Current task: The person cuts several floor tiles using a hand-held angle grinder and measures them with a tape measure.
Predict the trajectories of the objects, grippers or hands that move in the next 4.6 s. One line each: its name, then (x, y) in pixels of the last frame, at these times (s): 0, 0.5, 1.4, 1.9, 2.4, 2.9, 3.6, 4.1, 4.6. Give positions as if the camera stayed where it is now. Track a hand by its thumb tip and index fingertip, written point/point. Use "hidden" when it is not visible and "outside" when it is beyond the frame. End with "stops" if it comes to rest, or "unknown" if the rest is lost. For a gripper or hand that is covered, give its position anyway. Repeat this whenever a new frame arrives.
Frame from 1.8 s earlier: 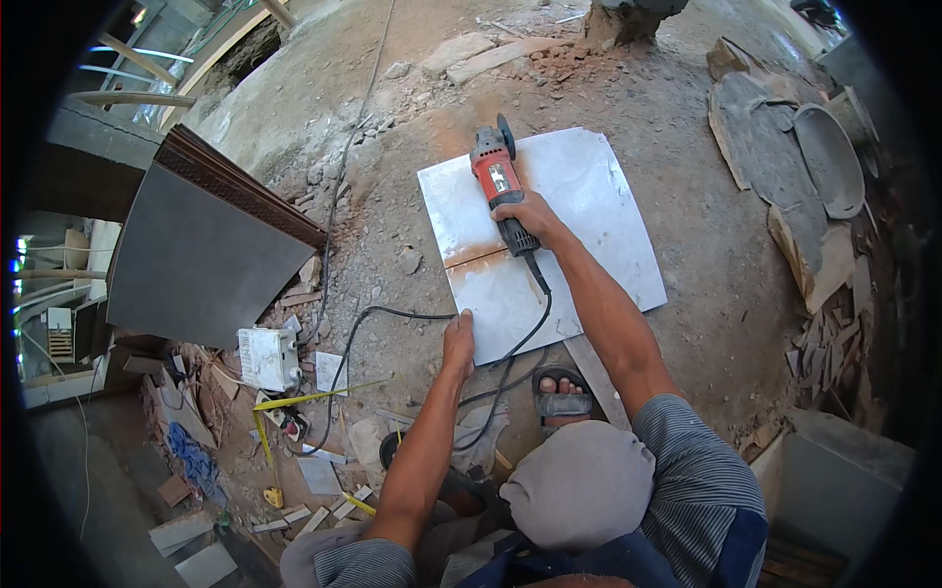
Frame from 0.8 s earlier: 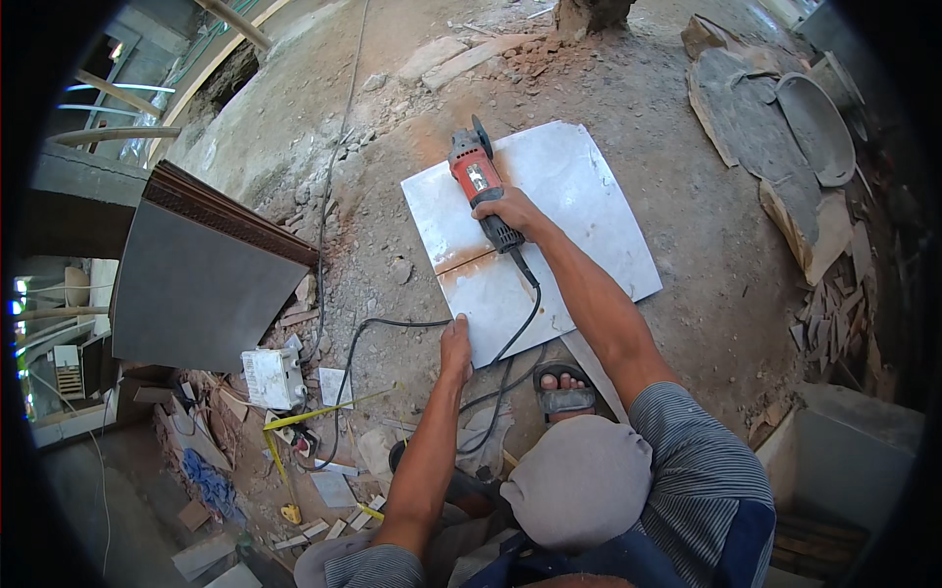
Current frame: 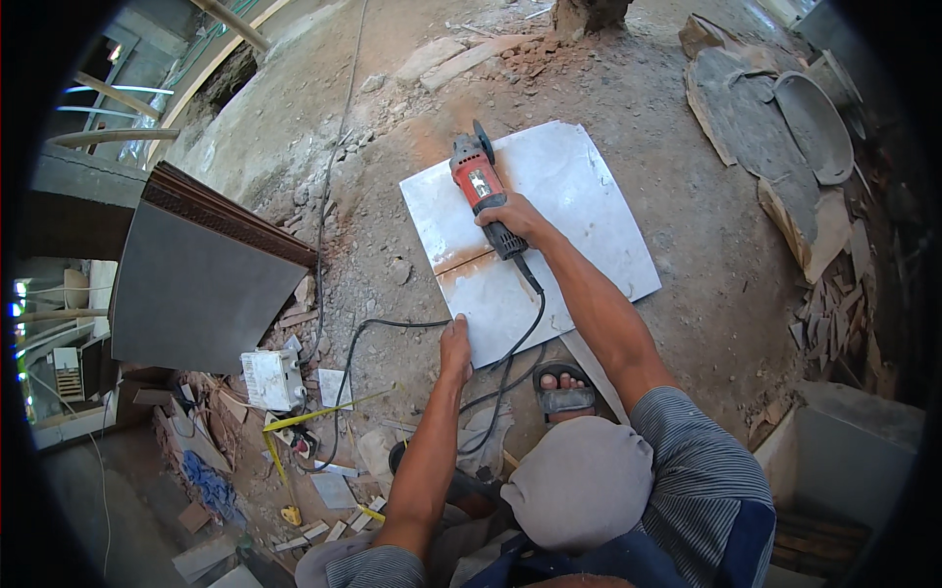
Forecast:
red and black angle grinder: (481, 185) (485, 193) (488, 198) (493, 210) (496, 218) (495, 214) (499, 227) stops
right hand: (481, 222)/(485, 211) (486, 233)/(490, 220) (489, 238)/(493, 229) (498, 250)/(502, 234) (499, 257)/(506, 237) (498, 256)/(502, 237) (502, 270)/(507, 248) stops

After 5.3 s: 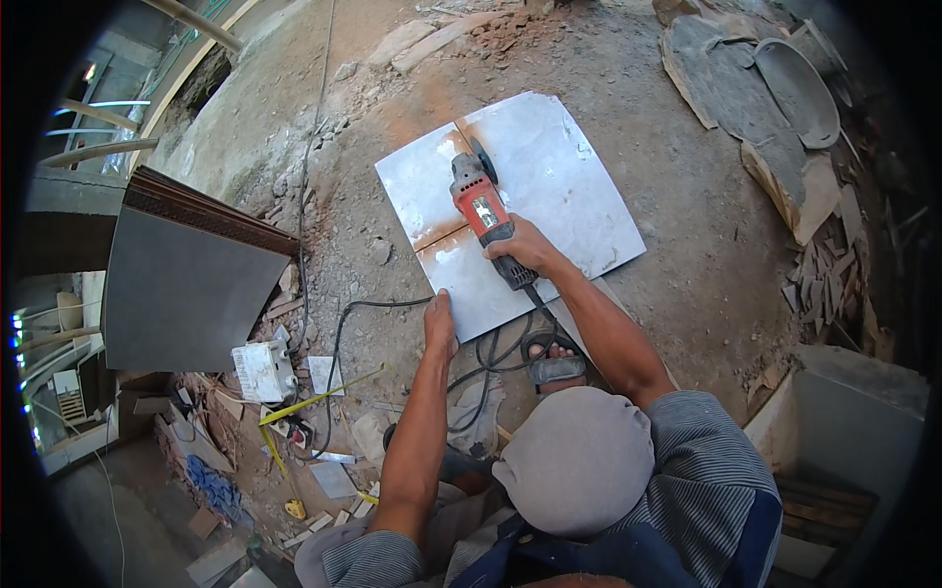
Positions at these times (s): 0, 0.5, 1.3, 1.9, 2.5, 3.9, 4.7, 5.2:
red and black angle grinder: (483, 212) (486, 217) (491, 228) (493, 230) (494, 234) (498, 237) (498, 229) (589, 180)
left hand: (442, 291)/(458, 290) (443, 291)/(458, 290) (442, 291)/(458, 290) (443, 291)/(459, 290) (443, 289)/(459, 290) (445, 289)/(461, 290) (447, 288)/(460, 291) (425, 229)/(408, 233)
right hand: (489, 254)/(493, 232) (492, 261)/(497, 238) (497, 271)/(502, 246) (497, 273)/(503, 250) (499, 278)/(506, 253) (501, 281)/(508, 256) (501, 272)/(509, 246) (585, 232)/(581, 206)

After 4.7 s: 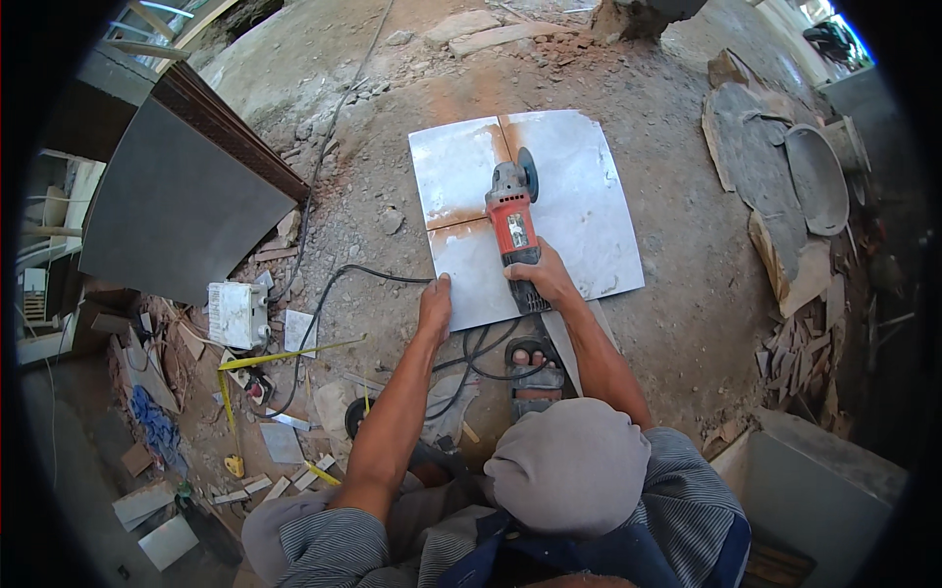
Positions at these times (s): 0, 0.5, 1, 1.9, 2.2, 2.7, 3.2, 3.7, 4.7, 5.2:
red and black angle grinder: (515, 229) (620, 207) (636, 233) (632, 238) (624, 228) (574, 221) (513, 211) (515, 215) stops
small white square tile offcut: hidden (465, 171) (467, 171) (395, 137) (392, 146) stops
left hand: (444, 275)/(455, 281) (441, 211)/(422, 211) (446, 177)/(427, 194) (362, 147)/(367, 162) (382, 174)/(370, 181) (452, 262)/(453, 272) (443, 240)/(445, 248) stops
right hand: (508, 271)/(519, 248) (606, 252)/(604, 228) (627, 273)/(624, 258) (623, 281)/(619, 266) (615, 270)/(614, 252) (568, 266)/(570, 242) (505, 252)/(517, 234) (507, 257)/(517, 237) stops

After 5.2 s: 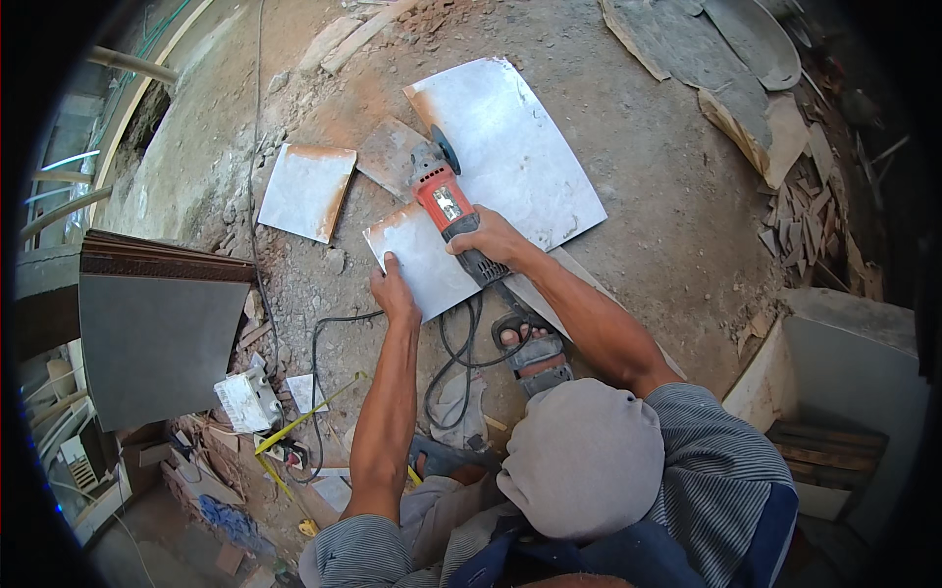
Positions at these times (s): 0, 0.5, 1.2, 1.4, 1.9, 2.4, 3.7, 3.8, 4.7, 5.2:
red and black angle grinder: (446, 204) (446, 205) (445, 193) (490, 164) (634, 170) (660, 179) (669, 190) (667, 191) (686, 200) (670, 206)
large white tile with brown back: (500, 185) (500, 185) (500, 185) (500, 185) (484, 176) (413, 118) (358, 201) (366, 207) (469, 175) (471, 183)
left hand: (387, 254)/(396, 260) (389, 254)/(398, 261) (391, 252)/(401, 260) (401, 250)/(405, 257) (395, 228)/(388, 210) (305, 120)/(303, 113) (286, 94)/(363, 50) (296, 113)/(389, 70) (368, 24)/(396, 55) (396, 93)/(399, 108)
right hand: (452, 250)/(457, 226) (453, 250)/(459, 228) (452, 243)/(453, 214) (497, 227)/(490, 192) (637, 227)/(616, 212) (660, 234)/(641, 218) (667, 243)/(650, 229) (663, 241)/(647, 229) (685, 240)/(669, 229) (667, 254)/(653, 243)

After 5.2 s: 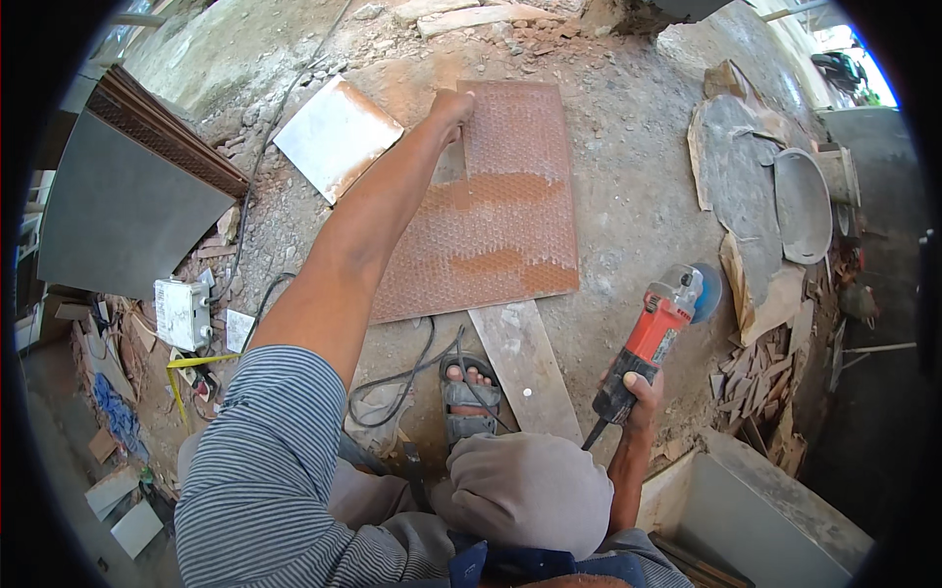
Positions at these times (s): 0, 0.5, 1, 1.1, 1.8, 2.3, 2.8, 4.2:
red and black angle grinder: (656, 334) (571, 272) (433, 206) (433, 206) (441, 206) (442, 206) (443, 210) (495, 216)
left hand: (472, 92)/(464, 106) (422, 135)/(418, 129) (369, 277)/(344, 239) (367, 273)/(340, 234) (362, 269)/(340, 229) (362, 269)/(341, 228) (361, 269)/(341, 230) (375, 268)/(346, 246)
right hand: (634, 374)/(624, 355) (553, 320)/(561, 280) (422, 255)/(444, 227) (422, 253)/(442, 226) (431, 252)/(442, 233) (432, 253)/(442, 235) (431, 259)/(443, 238) (481, 268)/(494, 236)

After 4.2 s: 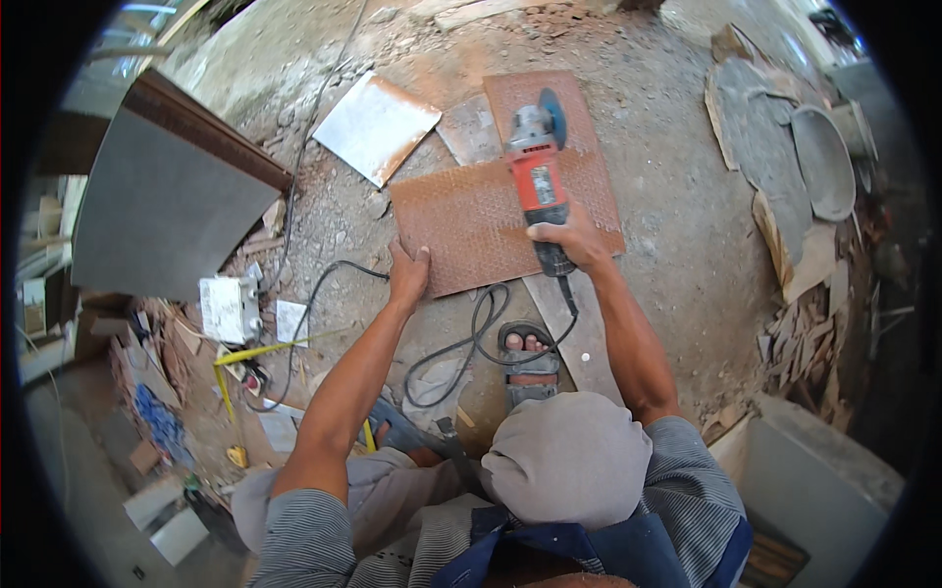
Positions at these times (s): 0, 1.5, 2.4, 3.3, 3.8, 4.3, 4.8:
red and black angle grinder: (539, 182) (502, 169) (500, 174) (501, 174) (501, 173) (596, 129) (555, 152)
left hand: (425, 248)/(394, 230) (487, 205)/(481, 203) (515, 163)/(524, 173) (518, 157)/(532, 170) (520, 158)/(531, 168) (583, 177)/(574, 161) (537, 183)/(550, 181)
right hand: (532, 231)/(540, 203) (547, 194)/(522, 173) (552, 195)/(529, 176) (555, 194)/(530, 178) (556, 195)/(530, 179) (610, 183)/(584, 167) (540, 195)/(540, 175)

